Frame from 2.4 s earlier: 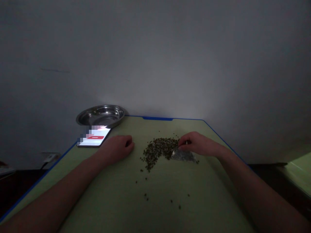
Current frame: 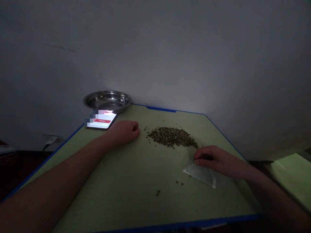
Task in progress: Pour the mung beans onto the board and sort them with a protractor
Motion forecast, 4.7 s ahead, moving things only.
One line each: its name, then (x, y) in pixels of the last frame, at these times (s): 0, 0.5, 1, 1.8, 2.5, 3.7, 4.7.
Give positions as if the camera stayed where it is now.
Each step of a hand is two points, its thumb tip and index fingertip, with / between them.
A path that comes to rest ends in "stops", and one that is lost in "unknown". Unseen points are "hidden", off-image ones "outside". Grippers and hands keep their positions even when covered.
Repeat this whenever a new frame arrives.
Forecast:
clear plastic protractor: (200, 173) (200, 178) (201, 183) (199, 181) (173, 182) (174, 193) (177, 208)
right hand: (193, 162)/(196, 167) (195, 168)/(198, 174) (194, 170)/(196, 176) (194, 167)/(195, 175) (171, 172)/(170, 176) (168, 181)/(168, 185) (171, 196)/(171, 201)

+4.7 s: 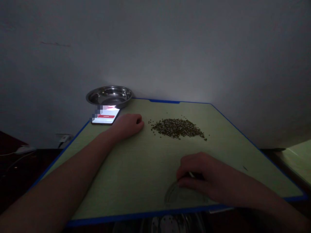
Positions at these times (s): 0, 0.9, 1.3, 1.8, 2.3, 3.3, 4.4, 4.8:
clear plastic protractor: (185, 194) (190, 194) (218, 177) (180, 179) (193, 155) (210, 137) (212, 165) (207, 163)
right hand: (178, 183)/(179, 188) (183, 185)/(184, 189) (215, 167)/(213, 171) (176, 172)/(173, 175) (187, 149)/(186, 152) (206, 130)/(210, 135) (206, 152)/(209, 158) (203, 152)/(205, 157)

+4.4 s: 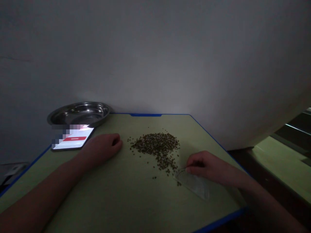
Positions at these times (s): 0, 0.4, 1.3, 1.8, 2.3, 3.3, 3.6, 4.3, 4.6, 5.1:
clear plastic protractor: (194, 183) (189, 180) (173, 177) (175, 185) (184, 208) outside (191, 209) outside (173, 232) (179, 192)
right hand: (187, 169)/(191, 174) (185, 168)/(188, 173) (168, 166)/(170, 171) (172, 172)/(173, 178) (179, 190)/(181, 197) (171, 231)/outside (179, 196)/(184, 204) (152, 225)/(154, 224) (165, 221)/(169, 223) (172, 179)/(175, 185)

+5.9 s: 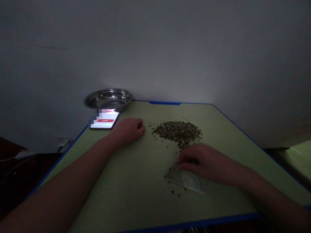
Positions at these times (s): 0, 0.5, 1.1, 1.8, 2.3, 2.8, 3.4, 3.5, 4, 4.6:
clear plastic protractor: (186, 178) (185, 210) (195, 171) (168, 199) (197, 203) (213, 164) (187, 141) (186, 135) (187, 121) (190, 128)
right hand: (179, 166)/(181, 170) (176, 200)/(178, 198) (187, 158)/(192, 163) (160, 189)/(160, 187) (187, 191)/(187, 192) (206, 152)/(209, 159) (184, 134)/(185, 136) (183, 129)/(183, 131) (188, 117)/(185, 119) (191, 124)/(188, 126)

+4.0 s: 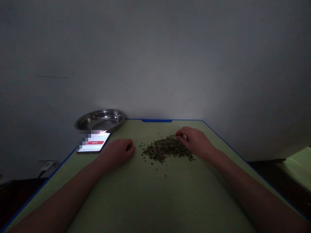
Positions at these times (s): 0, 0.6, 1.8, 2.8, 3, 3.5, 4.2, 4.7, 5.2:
clear plastic protractor: (178, 140) (180, 148) (195, 179) (182, 184) (181, 185) (181, 196) outside outside outside
right hand: (178, 137)/(176, 138) (181, 144)/(178, 147) (189, 167)/(190, 171) (178, 172)/(180, 175) (176, 177)/(178, 180) (176, 186)/(177, 189) (190, 222)/(192, 225) outside (187, 229)/(189, 231)

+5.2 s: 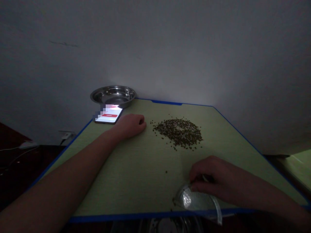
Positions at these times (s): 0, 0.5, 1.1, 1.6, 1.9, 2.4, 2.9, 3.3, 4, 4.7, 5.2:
clear plastic protractor: (199, 202) (198, 203) (195, 202) (191, 201) (197, 202) (173, 171) (186, 200) (212, 153) (209, 159) (204, 195) (205, 165)
right hand: (192, 188)/(192, 190) (193, 195)/(194, 197) (189, 192)/(189, 194) (182, 187)/(181, 190) (186, 186)/(187, 189) (169, 161)/(169, 164) (178, 188)/(181, 193) (212, 149)/(212, 153) (205, 151)/(203, 155) (202, 187)/(200, 192) (201, 155)/(199, 159)

